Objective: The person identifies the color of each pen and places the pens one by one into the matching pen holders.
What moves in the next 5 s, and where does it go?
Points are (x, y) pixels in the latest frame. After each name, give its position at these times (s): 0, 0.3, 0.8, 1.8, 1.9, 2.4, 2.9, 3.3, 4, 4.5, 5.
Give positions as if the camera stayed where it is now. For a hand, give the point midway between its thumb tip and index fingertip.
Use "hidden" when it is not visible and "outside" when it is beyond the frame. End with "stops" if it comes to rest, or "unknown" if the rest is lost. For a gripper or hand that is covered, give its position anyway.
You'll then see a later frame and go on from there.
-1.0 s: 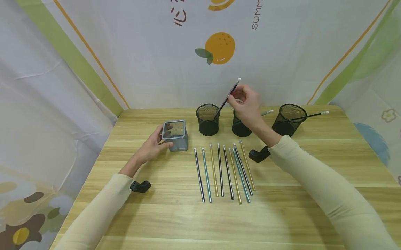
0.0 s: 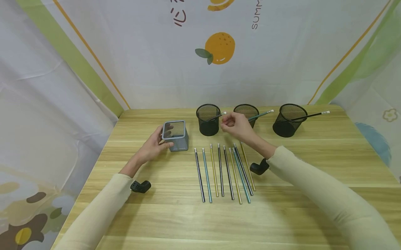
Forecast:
right hand: (219, 124) (220, 129) (223, 135) (236, 144) (237, 145) (241, 149) (244, 151) (244, 154) (244, 158) (246, 158) (246, 155)

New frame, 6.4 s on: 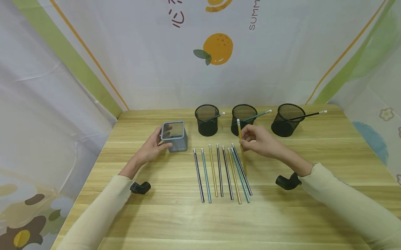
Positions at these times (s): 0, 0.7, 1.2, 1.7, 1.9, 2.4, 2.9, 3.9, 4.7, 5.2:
gold pencil: (242, 147) (237, 140) (228, 133) (222, 130) (218, 131) (212, 126) (205, 121) (184, 127) (175, 136) (175, 136)
right hand: (238, 142) (234, 137) (226, 131) (220, 129) (216, 130) (211, 126) (203, 122) (184, 125) (182, 135) (189, 143)

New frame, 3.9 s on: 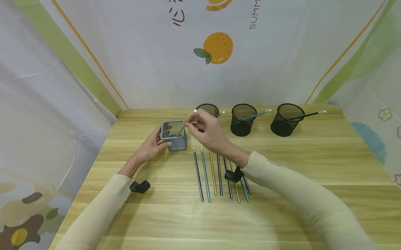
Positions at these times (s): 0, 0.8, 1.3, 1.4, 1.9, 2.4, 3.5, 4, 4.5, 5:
gold pencil: (184, 126) (175, 135) stops
right hand: (184, 124) (182, 134) (189, 142) (190, 143) (199, 145) (208, 145) (223, 146) (226, 147) (228, 150) (233, 151)

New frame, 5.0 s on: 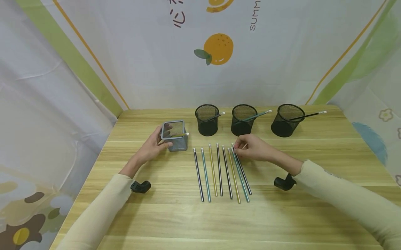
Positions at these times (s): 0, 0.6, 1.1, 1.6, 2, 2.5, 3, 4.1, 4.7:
dark purple pencil: (242, 169) (242, 169) (242, 169) (242, 169) (243, 168) (243, 168) (244, 168) (246, 163) (243, 156)
right hand: (233, 152) (239, 154) (237, 158) (239, 162) (240, 163) (240, 163) (240, 163) (239, 157) (238, 151)

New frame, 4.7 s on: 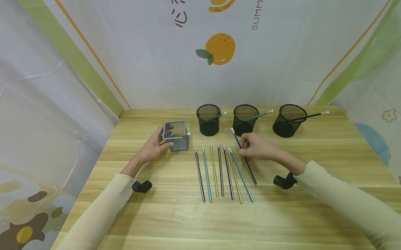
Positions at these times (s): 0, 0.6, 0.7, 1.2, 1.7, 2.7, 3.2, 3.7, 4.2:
dark purple pencil: (244, 156) (245, 147) (245, 146) (243, 136) (242, 125) (247, 97) (243, 92) (237, 91) (233, 93)
right hand: (239, 151) (241, 142) (241, 141) (240, 132) (240, 122) (244, 97) (241, 93) (234, 90) (231, 92)

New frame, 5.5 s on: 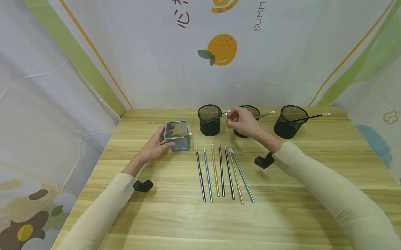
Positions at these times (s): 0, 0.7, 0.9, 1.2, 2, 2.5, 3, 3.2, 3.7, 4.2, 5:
right hand: (224, 120) (226, 126) (227, 129) (230, 132) (239, 150) (241, 158) (240, 162) (238, 163) (237, 165) (238, 165) (240, 165)

